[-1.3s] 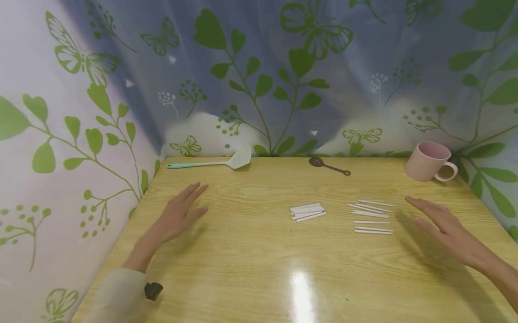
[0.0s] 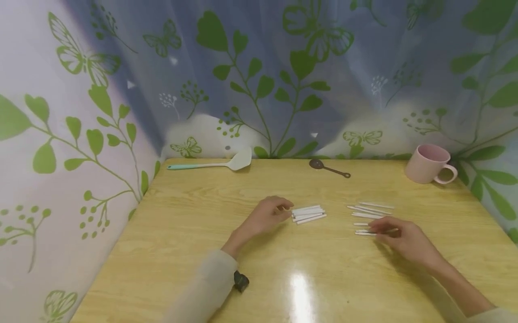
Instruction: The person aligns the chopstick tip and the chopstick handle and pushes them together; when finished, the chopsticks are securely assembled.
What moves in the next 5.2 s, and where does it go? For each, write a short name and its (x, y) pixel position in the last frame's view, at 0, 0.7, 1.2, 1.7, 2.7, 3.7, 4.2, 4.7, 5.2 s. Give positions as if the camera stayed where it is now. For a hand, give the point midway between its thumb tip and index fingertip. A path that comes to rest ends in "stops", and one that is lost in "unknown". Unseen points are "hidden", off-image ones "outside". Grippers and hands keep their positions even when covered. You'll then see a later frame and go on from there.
white chopstick handle: (306, 208) (306, 208) (313, 207) (309, 208) (279, 201) (277, 190) (276, 191) (276, 194) (279, 196)
white tapered chopstick tip: (371, 234) (371, 236) (373, 237) (374, 236) (343, 196) (320, 189) (318, 192) (320, 195) (320, 197)
left hand: (290, 207) (302, 211) (306, 214) (302, 209) (281, 199) (286, 190) (286, 191) (287, 193) (290, 195)
right hand: (365, 227) (369, 232) (369, 235) (371, 233) (336, 192) (312, 187) (308, 189) (308, 192) (305, 194)

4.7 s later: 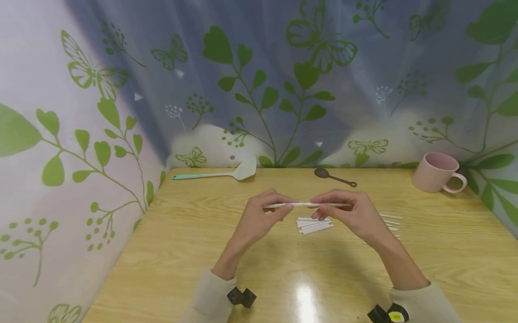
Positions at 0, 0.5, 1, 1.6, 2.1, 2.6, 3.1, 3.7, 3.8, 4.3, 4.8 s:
white chopstick handle: (282, 205) (285, 206) (286, 208) (286, 210) (287, 211) (288, 211) (288, 207) (278, 228) (276, 231) (272, 242) (268, 244)
white tapered chopstick tip: (327, 205) (327, 207) (326, 207) (327, 209) (327, 210) (327, 210) (330, 204) (299, 196) (295, 198) (282, 208) (277, 211)
left hand: (293, 202) (296, 205) (297, 205) (298, 206) (299, 207) (299, 207) (294, 202) (283, 216) (281, 218) (276, 229) (272, 225)
right hand: (314, 201) (312, 204) (311, 204) (310, 206) (309, 208) (308, 208) (315, 198) (293, 193) (290, 194) (279, 202) (275, 204)

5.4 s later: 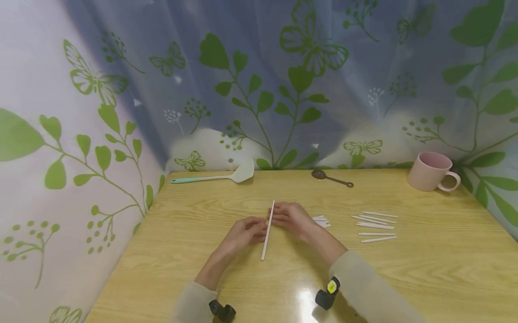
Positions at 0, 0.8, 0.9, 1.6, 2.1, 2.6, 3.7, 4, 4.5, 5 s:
white chopstick handle: hidden hidden hidden hidden hidden (311, 218) (310, 218) (308, 216) (300, 216) (294, 217)
white tapered chopstick tip: (379, 239) (379, 239) (379, 239) (379, 239) (379, 239) (379, 239) (390, 239) (387, 239) (382, 237) (380, 243)
left hand: (264, 219) (263, 217) (263, 217) (275, 212) (292, 209) (303, 209) (306, 216) (303, 214) (298, 213) (293, 214)
right hand: (275, 204) (272, 205) (271, 204) (309, 197) (347, 204) (373, 216) (381, 237) (380, 237) (375, 236) (374, 237)

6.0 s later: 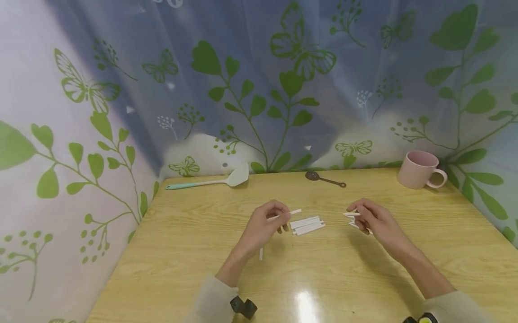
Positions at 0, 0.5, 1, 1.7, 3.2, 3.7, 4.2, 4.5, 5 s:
white chopstick handle: (284, 215) (291, 215) (291, 212) (288, 213) (289, 217) (290, 218) (290, 221) (288, 225) (277, 240)
white tapered chopstick tip: (356, 214) (336, 209) (332, 204) (331, 211) (327, 216) (327, 215) (316, 207) (307, 203) (289, 211)
left hand: (289, 211) (301, 211) (300, 209) (299, 210) (302, 215) (304, 216) (290, 216) (286, 224) (276, 240)
right hand: (348, 207) (330, 206) (322, 201) (318, 208) (312, 213) (314, 212) (307, 204) (300, 199) (288, 200)

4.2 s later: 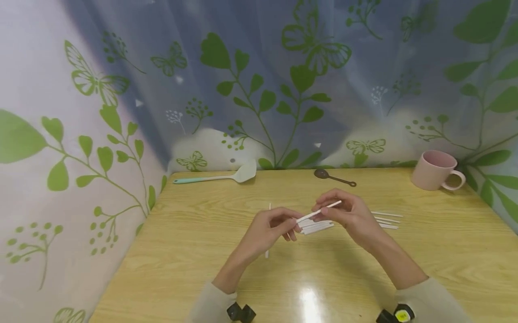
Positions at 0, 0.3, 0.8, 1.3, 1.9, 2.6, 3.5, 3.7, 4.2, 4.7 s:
white chopstick handle: (298, 221) (296, 225) (285, 240) (278, 240) (275, 244) stops
white tapered chopstick tip: (326, 208) (316, 203) (297, 210) (288, 208) (282, 212) (275, 217) stops
left hand: (298, 216) (294, 224) (282, 239) (272, 240) (270, 241) (269, 242) (269, 240) (269, 237) (286, 220) (303, 217)
right hand: (316, 204) (308, 198) (296, 198) (287, 196) (280, 200) (280, 200) (277, 207) (278, 208) (304, 206) (340, 203)

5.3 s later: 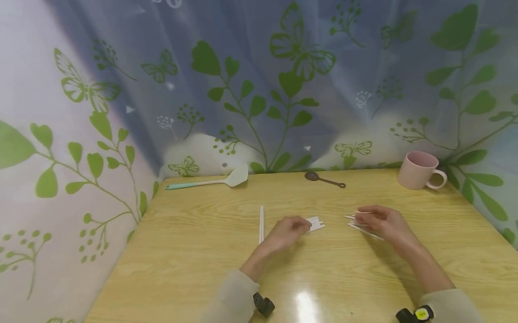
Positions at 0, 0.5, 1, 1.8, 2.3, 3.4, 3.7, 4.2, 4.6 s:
white chopstick handle: (316, 228) (316, 229) (314, 230) (315, 248) (316, 249) (306, 220) (309, 217) stops
white tapered chopstick tip: (366, 231) (364, 232) (361, 230) (361, 235) (361, 235) (354, 216) stops
left hand: (307, 223) (311, 225) (313, 229) (314, 246) (309, 246) (309, 218) (315, 215) stops
right hand: (355, 209) (353, 216) (354, 221) (353, 231) (352, 232) (343, 212) stops

